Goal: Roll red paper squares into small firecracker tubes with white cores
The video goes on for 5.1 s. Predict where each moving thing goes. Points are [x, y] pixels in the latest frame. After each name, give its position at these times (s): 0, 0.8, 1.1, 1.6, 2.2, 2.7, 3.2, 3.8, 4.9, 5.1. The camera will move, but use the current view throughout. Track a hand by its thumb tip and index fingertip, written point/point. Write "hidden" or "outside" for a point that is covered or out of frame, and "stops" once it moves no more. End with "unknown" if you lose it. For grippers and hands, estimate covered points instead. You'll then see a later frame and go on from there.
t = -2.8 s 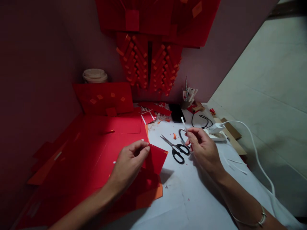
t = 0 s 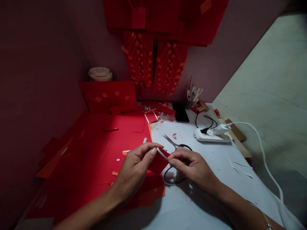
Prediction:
small red paper square: [158, 163] [159, 163] [158, 162] [158, 161] [159, 160] [158, 161] [160, 164] [162, 172] [152, 165] [149, 157]
thin roll of white tape: [175, 175] [173, 177] [174, 179] [175, 180] [176, 179] [175, 177] [175, 173] [178, 172] [168, 149] [156, 140]
left hand: [158, 150]/[162, 148] [156, 149]/[159, 150] [154, 148]/[157, 150] [154, 147]/[157, 149] [153, 146]/[156, 148] [154, 146]/[157, 149] [156, 146]/[159, 147] [160, 150]/[160, 147] [159, 148]/[152, 151] [153, 144]/[149, 144]
right hand: [169, 160]/[167, 163] [169, 163]/[166, 164] [169, 163]/[166, 162] [168, 165]/[168, 164] [171, 160]/[170, 167] [172, 158]/[171, 165] [175, 158]/[173, 164] [177, 163]/[176, 170] [182, 156]/[178, 151] [183, 156]/[178, 149]

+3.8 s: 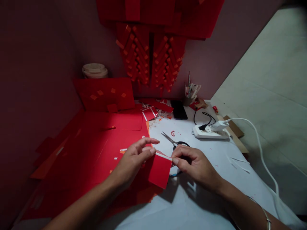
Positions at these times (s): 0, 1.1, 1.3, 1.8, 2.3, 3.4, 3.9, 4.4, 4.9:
small red paper square: [160, 171] [149, 163] [147, 155] [143, 155] [141, 154] [146, 159] stops
thin roll of white tape: [176, 169] [166, 147] [154, 137] [149, 135] [143, 129] [146, 134] [145, 134] stops
black-handled scissors: [174, 143] [175, 144] [176, 144] [174, 144] [161, 163] [160, 163] [160, 164] stops
left hand: [157, 148]/[157, 145] [156, 146]/[149, 149] [151, 142]/[146, 142] [147, 138]/[143, 140] [143, 136]/[138, 140] [148, 141]/[142, 145] stops
right hand: [175, 160]/[174, 167] [180, 153]/[177, 148] [181, 153]/[177, 146] [173, 151]/[169, 141] [159, 173]/[153, 161] [159, 172]/[152, 155] [159, 173]/[152, 155] [157, 171]/[151, 156] [160, 174]/[152, 157]

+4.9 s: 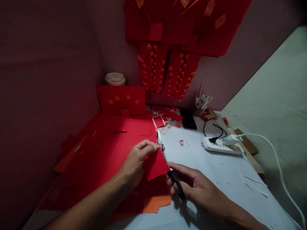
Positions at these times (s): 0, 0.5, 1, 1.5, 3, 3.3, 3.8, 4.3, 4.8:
small red paper square: [156, 165] [155, 165] [154, 162] [162, 171] [130, 172] [125, 166] [124, 180] [136, 171] [154, 177]
thin roll of white tape: [159, 139] [158, 138] [158, 137] [171, 152] [153, 110] stops
black-handled scissors: [171, 172] [170, 173] [185, 149] [185, 154] stops
red marker with white cap: hidden hidden hidden hidden [142, 156] [142, 156] [150, 156] [155, 151] [175, 204]
left hand: [160, 146]/[155, 149] [159, 145]/[154, 149] [157, 143]/[152, 145] [169, 152]/[165, 153] [129, 160]/[136, 154] [123, 154]/[123, 147] [129, 170]/[133, 159] [135, 153]/[139, 151] [143, 169]/[150, 164]
right hand: [171, 182]/[162, 163] [168, 179]/[160, 163] [186, 158]/[182, 146] [189, 159]/[182, 150] [152, 109]/[155, 108] [150, 118]/[151, 115] [160, 156]/[155, 158] [160, 153]/[157, 155] [170, 180]/[163, 179]

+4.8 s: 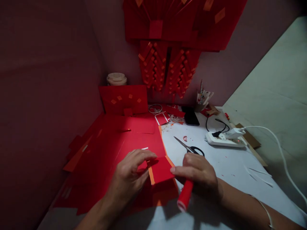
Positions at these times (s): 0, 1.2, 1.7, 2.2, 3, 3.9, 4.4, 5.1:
small red paper square: [162, 170] [172, 168] [183, 182] [187, 186] [183, 184] [185, 186] [184, 184] [182, 183]
red marker with white cap: [187, 190] [183, 152] [193, 165] [205, 162] [184, 181] [189, 185] [188, 186] [186, 185]
left hand: [151, 164]/[157, 158] [172, 201]/[183, 201] [184, 211]/[186, 195] [176, 207]/[189, 201] [180, 207]/[189, 204] [176, 201]/[185, 189] [178, 201]/[185, 189] [172, 200]/[181, 191]
right hand: [178, 172]/[171, 171] [176, 161]/[177, 166] [193, 172]/[189, 169] [201, 167]/[198, 161] [190, 196]/[178, 185] [200, 209]/[190, 197] [198, 206]/[190, 197] [196, 201]/[186, 192]

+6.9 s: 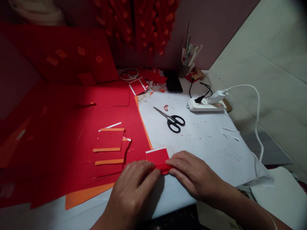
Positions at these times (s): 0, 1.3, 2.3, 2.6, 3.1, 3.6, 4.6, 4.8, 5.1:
small red paper square: [159, 161] [155, 161] [156, 168] [156, 167] [155, 166] stops
red marker with white cap: [162, 167] [158, 168] [158, 176] [158, 175] hidden hidden hidden hidden hidden
left hand: [151, 177]/[161, 173] [148, 174]/[155, 171] [152, 176]/[152, 187] [154, 176]/[153, 186] [152, 172]/[155, 181] [152, 196]/[168, 184] [152, 188]/[161, 177] [155, 186]/[162, 176] [150, 186]/[159, 173]
right hand: [173, 170]/[165, 166] [168, 177]/[163, 163] [168, 181]/[161, 174] [167, 174]/[161, 177] [165, 172]/[161, 178] [166, 172]/[162, 179] [168, 178]/[160, 174] [168, 176]/[160, 172] [167, 172]/[161, 172]

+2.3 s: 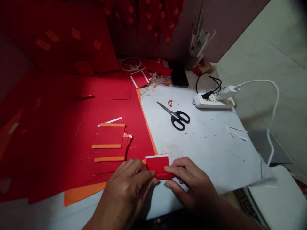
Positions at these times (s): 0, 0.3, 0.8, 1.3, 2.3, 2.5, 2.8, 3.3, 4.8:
small red paper square: [158, 167] [158, 166] [158, 165] [157, 164] [157, 164] [157, 163] [157, 163] [156, 162] [153, 163]
left hand: [155, 175]/[154, 187] [156, 175]/[155, 185] [154, 172]/[157, 180] [155, 200]/[172, 186] [155, 190]/[165, 178] [158, 189]/[165, 176] [153, 187]/[162, 173] [153, 181]/[160, 174] [148, 177]/[152, 184]
right hand: [170, 180]/[164, 173] [170, 174]/[163, 176] [168, 171]/[163, 177] [169, 172]/[165, 178] [171, 178]/[162, 173] [170, 175]/[162, 170] [170, 172]/[163, 170] [168, 171]/[163, 173] [162, 176]/[158, 177]

